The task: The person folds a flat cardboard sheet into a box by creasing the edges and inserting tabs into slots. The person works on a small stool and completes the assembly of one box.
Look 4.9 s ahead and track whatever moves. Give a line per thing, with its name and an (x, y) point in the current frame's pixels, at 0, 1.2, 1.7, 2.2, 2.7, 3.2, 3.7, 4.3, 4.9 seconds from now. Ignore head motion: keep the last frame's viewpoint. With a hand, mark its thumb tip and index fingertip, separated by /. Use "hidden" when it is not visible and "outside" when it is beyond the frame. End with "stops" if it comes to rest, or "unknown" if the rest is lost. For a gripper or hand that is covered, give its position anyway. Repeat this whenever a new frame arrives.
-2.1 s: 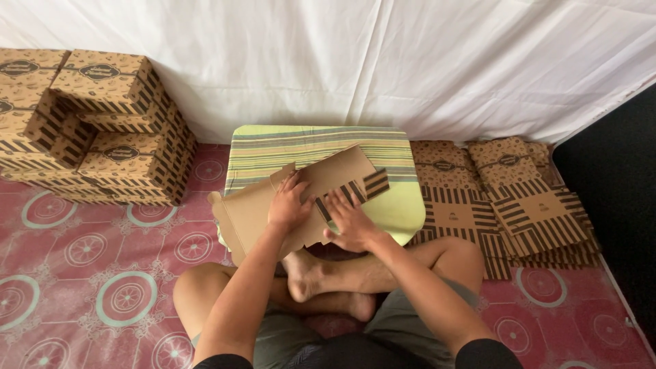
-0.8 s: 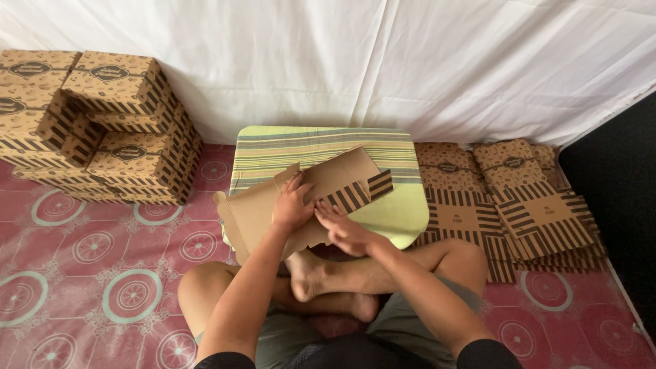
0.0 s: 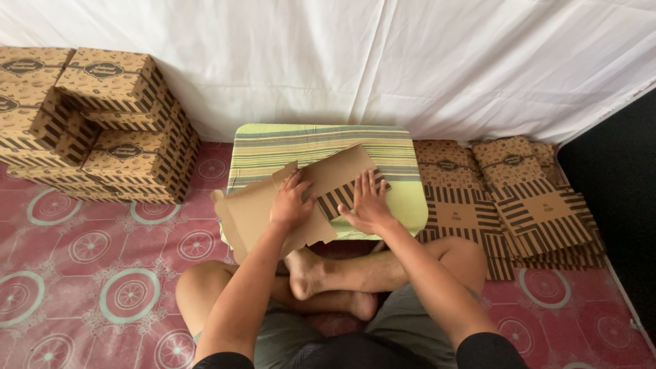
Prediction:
brown cardboard box blank with striped flaps: (300, 202) (327, 192) (352, 177) stops
left hand: (315, 197)/(311, 184) (306, 207)/(306, 192) (330, 207)/(321, 186) (347, 215)/(330, 185) (358, 218)/(337, 180) (357, 220)/(338, 179) (351, 221)/(338, 181) (348, 220)/(337, 181) (346, 216)/(334, 180)
right hand: (336, 206)/(357, 179) (404, 166)/(417, 147) (386, 222)/(393, 219) (351, 224)/(356, 187) (348, 228)/(358, 190) (347, 224)/(361, 194) (343, 218)/(365, 194) (339, 201)/(364, 181) (340, 207)/(365, 190)

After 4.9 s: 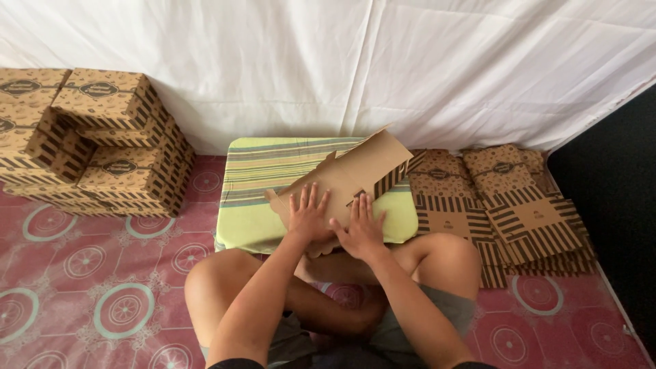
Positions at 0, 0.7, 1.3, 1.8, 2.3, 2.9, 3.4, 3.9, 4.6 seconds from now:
right hand: (331, 219)/(356, 201) (334, 204)/(356, 189) (333, 219)/(354, 203) (333, 207)/(353, 190) (335, 204)/(357, 190) (329, 228)/(351, 207) (328, 215)/(352, 198) (340, 207)/(358, 190) (331, 232)/(352, 210)

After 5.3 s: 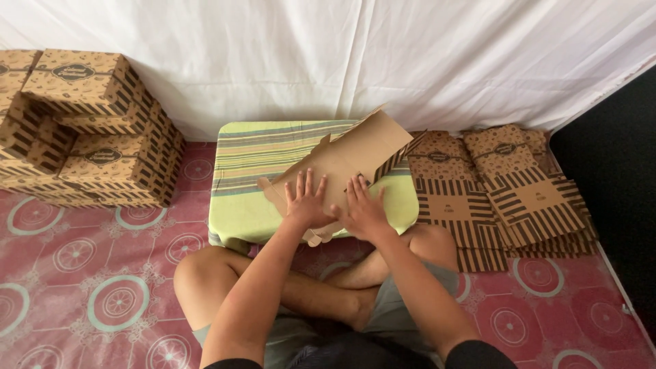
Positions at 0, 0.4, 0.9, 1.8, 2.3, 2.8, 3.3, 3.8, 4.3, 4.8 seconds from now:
brown cardboard box blank with striped flaps: (336, 173) (335, 174) (339, 175) (338, 165) stops
left hand: (339, 215)/(324, 178) (335, 213)/(325, 179) (306, 198)/(306, 182) (307, 233)/(296, 186) (301, 214)/(296, 186) (301, 205)/(292, 176) (304, 219)/(292, 175) (302, 224)/(292, 176) (303, 223)/(291, 175) (302, 209)/(292, 176)
right hand: (331, 206)/(348, 183) (328, 204)/(346, 180) (353, 224)/(347, 213) (315, 232)/(331, 199) (310, 248)/(308, 212) (316, 208)/(347, 178) (292, 240)/(313, 197) (322, 221)/(312, 192) (315, 218)/(349, 182) (309, 223)/(345, 184)

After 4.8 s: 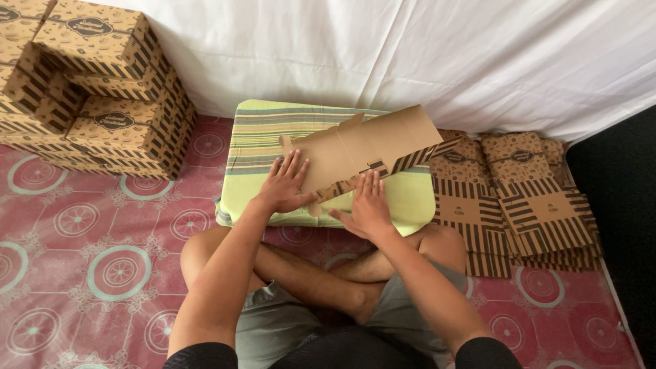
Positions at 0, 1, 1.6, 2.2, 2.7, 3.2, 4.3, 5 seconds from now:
left hand: (317, 198)/(309, 162) (317, 192)/(307, 163) (316, 192)/(307, 162) (316, 190)/(307, 163) (317, 191)/(307, 162) (316, 190)/(307, 163) (318, 192)/(307, 163) (305, 185)/(301, 163)
right hand: (325, 213)/(363, 177) (315, 230)/(324, 190) (313, 218)/(349, 182) (294, 235)/(310, 199) (333, 205)/(367, 173) (291, 242)/(318, 195) (317, 210)/(350, 178) (322, 221)/(319, 194)

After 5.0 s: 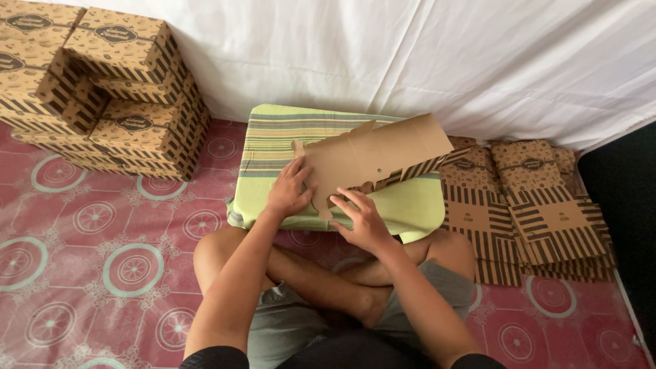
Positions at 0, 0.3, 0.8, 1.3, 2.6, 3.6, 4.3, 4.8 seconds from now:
brown cardboard box blank with striped flaps: (374, 160) (375, 159) (373, 203) (372, 202) (358, 239) (362, 250) (370, 260) (390, 277)
left hand: (315, 189)/(312, 167) (312, 186)/(313, 175) (277, 189)/(271, 183) (311, 235)/(305, 231) (309, 216)/(296, 192) (311, 199)/(302, 192) (321, 217)/(315, 204) (385, 236)/(387, 216)
right hand: (332, 223)/(329, 196) (353, 200)/(348, 189) (327, 249)/(322, 229) (446, 204)/(449, 184) (421, 206)/(412, 198) (413, 203)/(418, 191) (417, 213)/(417, 203) (394, 242)/(412, 226)

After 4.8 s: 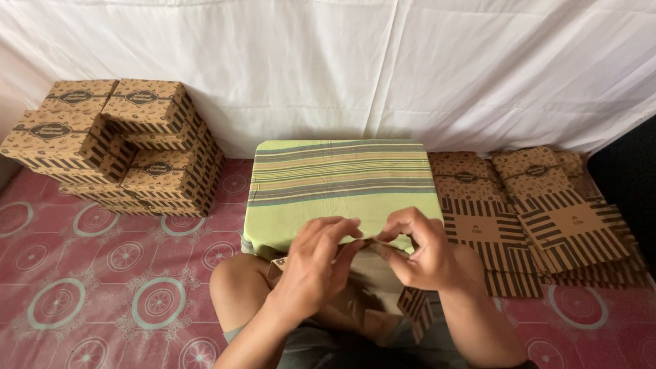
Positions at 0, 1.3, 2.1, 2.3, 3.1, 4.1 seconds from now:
brown cardboard box blank with striped flaps: (367, 279) (367, 279) (367, 278) (368, 277) (373, 268) (377, 265)
left hand: (360, 242)/(356, 224) (351, 244)/(343, 245) (347, 244)/(345, 243) (343, 243)/(335, 248) (334, 233)/(327, 233) (310, 235)/(297, 228)
right hand: (371, 248)/(385, 232) (380, 252)/(401, 245) (384, 251)/(404, 243) (390, 252)/(411, 243) (409, 241)/(435, 235) (418, 239)/(449, 228)

